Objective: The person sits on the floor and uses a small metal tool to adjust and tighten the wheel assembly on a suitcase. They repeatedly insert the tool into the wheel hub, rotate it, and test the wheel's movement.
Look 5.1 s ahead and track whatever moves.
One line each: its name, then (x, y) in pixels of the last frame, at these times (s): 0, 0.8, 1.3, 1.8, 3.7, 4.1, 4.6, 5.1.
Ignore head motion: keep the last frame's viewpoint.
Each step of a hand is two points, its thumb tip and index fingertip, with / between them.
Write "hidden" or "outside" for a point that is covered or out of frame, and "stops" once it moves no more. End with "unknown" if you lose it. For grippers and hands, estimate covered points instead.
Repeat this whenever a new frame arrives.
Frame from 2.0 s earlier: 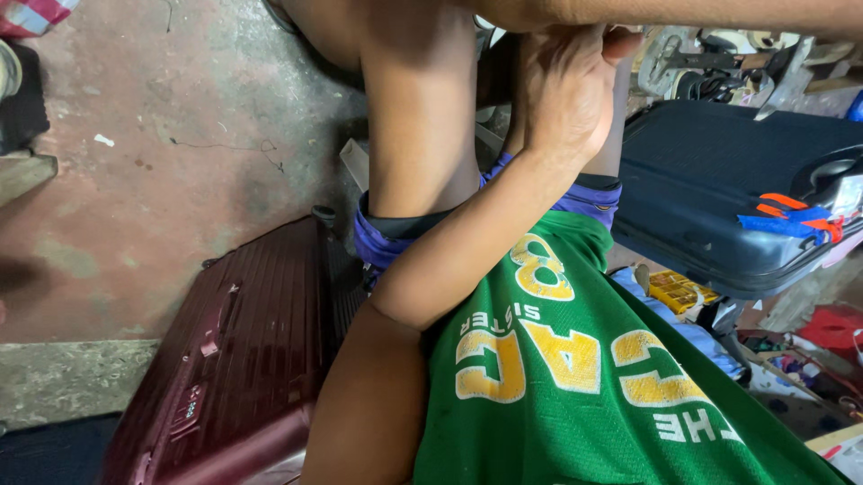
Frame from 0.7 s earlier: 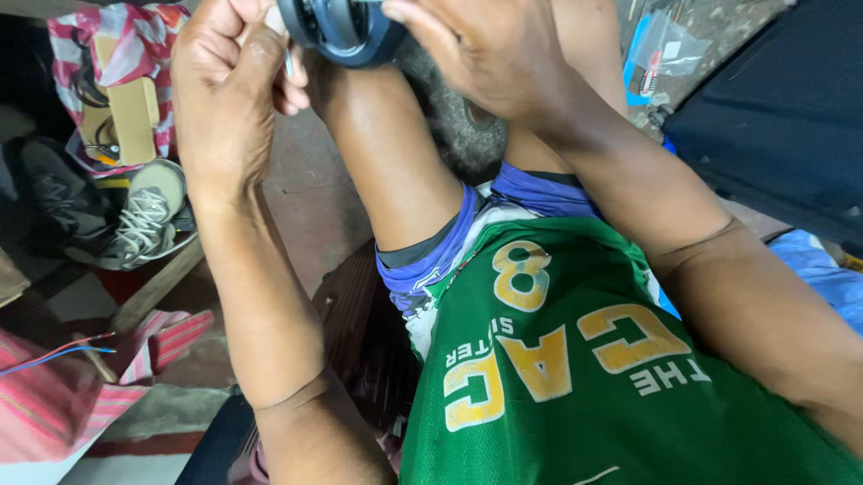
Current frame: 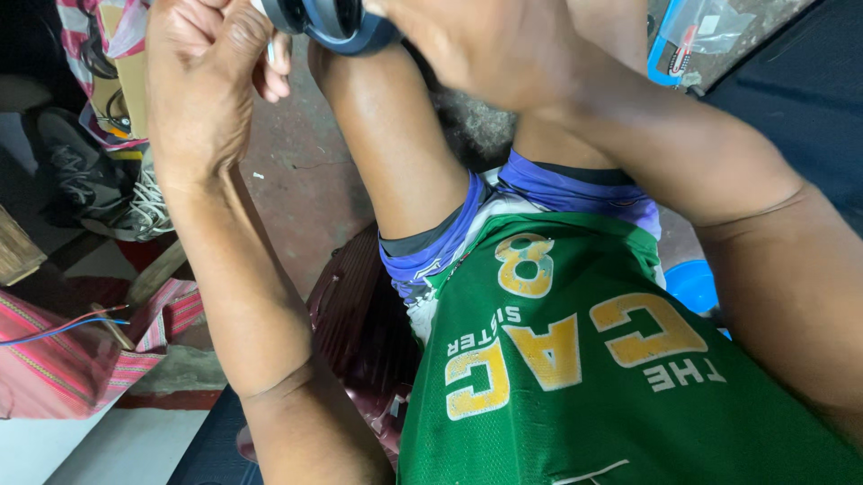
blue-gray wheeled suitcase: (334, 20) outside outside outside (339, 52) (327, 64) (328, 57) (330, 56)
small metal hex key: (271, 48) hidden hidden hidden hidden (279, 96) hidden hidden
left hand: outside/(289, 31) (287, 9)/(283, 31) (297, 12)/(293, 35) (254, 18)/(267, 28) (267, 52)/(271, 56) (243, 54)/(271, 81) (280, 92)/(252, 67) (287, 69)/(264, 64)
right hand: (410, 39)/(376, 13) (417, 47)/outside (401, 53)/(418, 11) (373, 22)/(370, 18) outside/(442, 1) outside/(435, 62) outside/(395, 41) outside/(418, 39)

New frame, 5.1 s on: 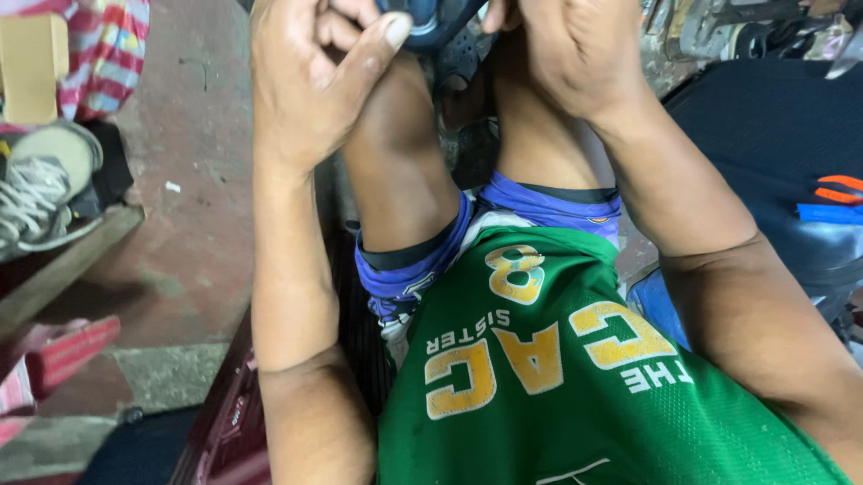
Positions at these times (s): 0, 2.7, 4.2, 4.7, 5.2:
blue-gray wheeled suitcase: (434, 19) outside outside outside outside
left hand: (394, 21)/(372, 12) (323, 20)/(320, 26) outside outside outside
right hand: outside/(507, 23) outside outside outside outside

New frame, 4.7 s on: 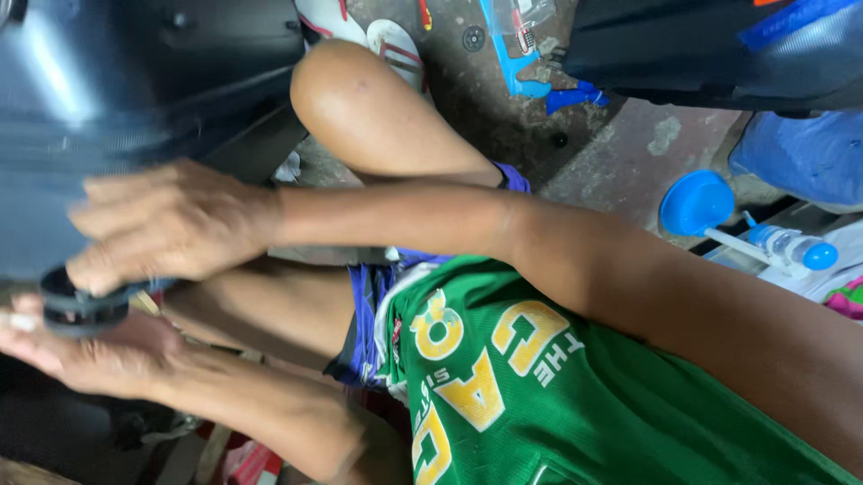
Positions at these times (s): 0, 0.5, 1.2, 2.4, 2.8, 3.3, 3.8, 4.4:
blue-gray wheeled suitcase: (121, 108) (115, 161) (15, 248) (65, 192) (56, 251) (61, 292) (39, 349) (77, 418)
small metal hex key: (19, 321) (60, 345) hidden hidden hidden hidden hidden hidden
left hand: (18, 322)/(14, 307) (57, 360)/(45, 329) (135, 324)/(123, 311) (126, 297)/(113, 286) (122, 307)/(115, 300) (119, 309)/(107, 303) (114, 317)/(105, 310) (112, 328)/(92, 322)
right hand: (111, 294)/(77, 276) (168, 268)/(143, 254) (157, 282)/(148, 280) (173, 273)/(167, 267) (174, 274)/(167, 271) (153, 274)/(145, 274) (137, 278)/(125, 280) (131, 268)/(129, 256)

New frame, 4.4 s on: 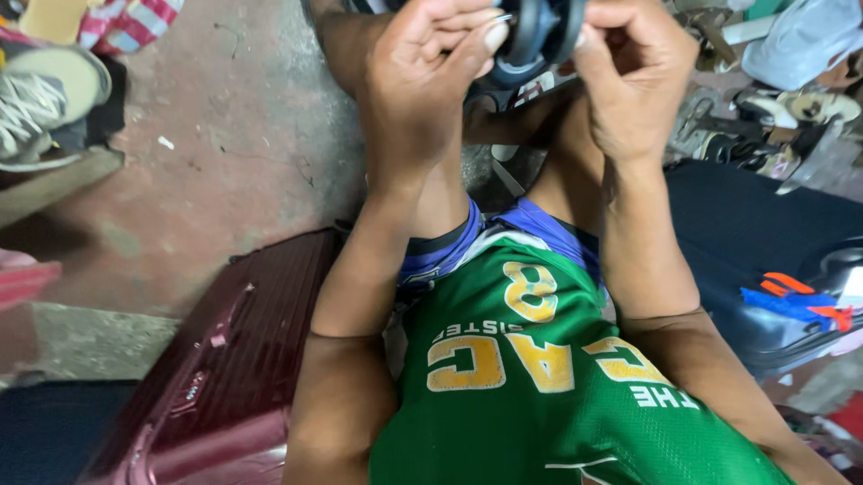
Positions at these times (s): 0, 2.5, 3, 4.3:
blue-gray wheeled suitcase: (526, 47) (505, 31) stops
small metal hex key: hidden hidden (493, 61) (485, 35)
small metal hex key: hidden (584, 93) (482, 114) (544, 32)
right hand: (575, 27)/(578, 20) (590, 80)/(593, 75) (498, 103)/(496, 101) (568, 16)/(578, 25)

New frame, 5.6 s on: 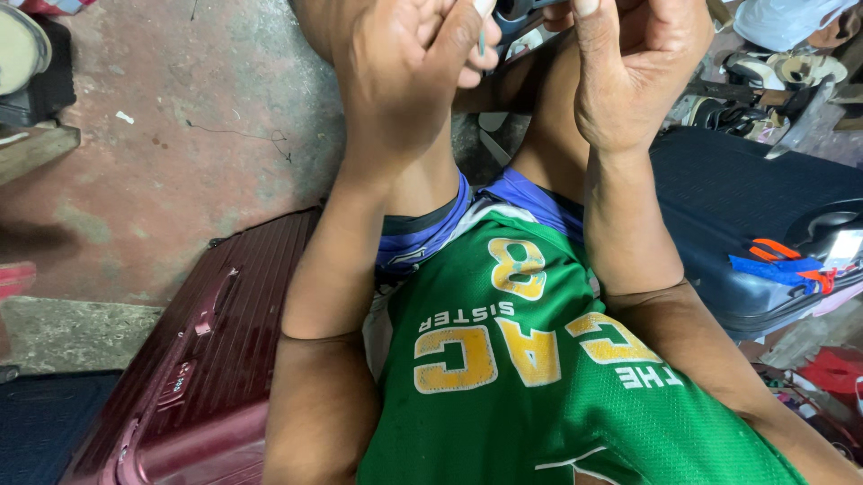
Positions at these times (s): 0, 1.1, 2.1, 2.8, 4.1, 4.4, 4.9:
blue-gray wheeled suitcase: (519, 13) (531, 18) outside outside outside outside outside
small metal hex key: (481, 38) (499, 30) (488, 25) (506, 21) (511, 33) (512, 35) (511, 25)
small metal hex key: hidden hidden (581, 8) (567, 61) (594, 63) (611, 70) (594, 44)
left hand: outside/(491, 19) outside/(502, 20) outside outside/(514, 0) outside/(521, 6) outside/(523, 17) outside/(522, 8)
right hand: outside outside (591, 23)/(582, 15) (581, 26)/(564, 31) (604, 11)/(588, 31) (626, 37)/(609, 42) (591, 57)/(606, 58)

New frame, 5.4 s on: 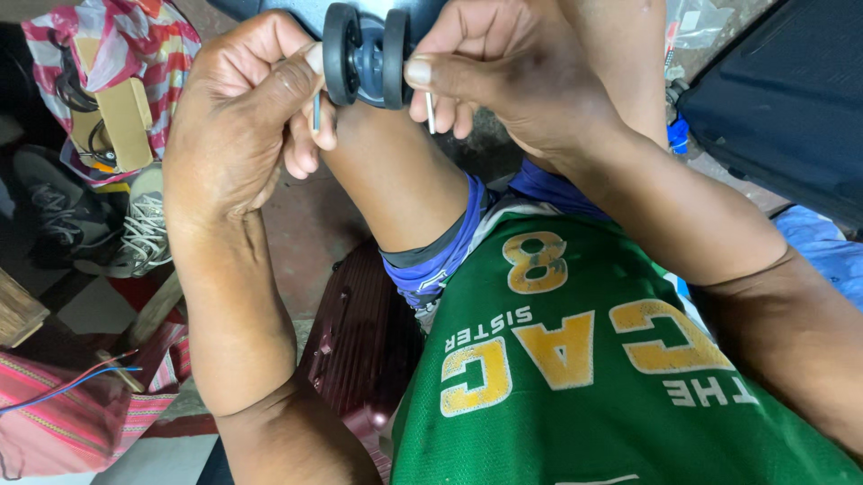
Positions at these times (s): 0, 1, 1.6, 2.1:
blue-gray wheeled suitcase: (364, 20) (366, 17) outside outside
small metal hex key: (317, 105) (321, 102) (336, 52) outside
small metal hex key: (430, 108) (416, 70) (448, 46) (472, 29)
left hand: (311, 49)/(318, 79) (321, 47)/(329, 81) outside/(354, 28) outside/(385, 1)
right hand: (417, 73)/(419, 78) (435, 82)/(443, 69) (455, 35)/(448, 41) (491, 13)/(484, 4)

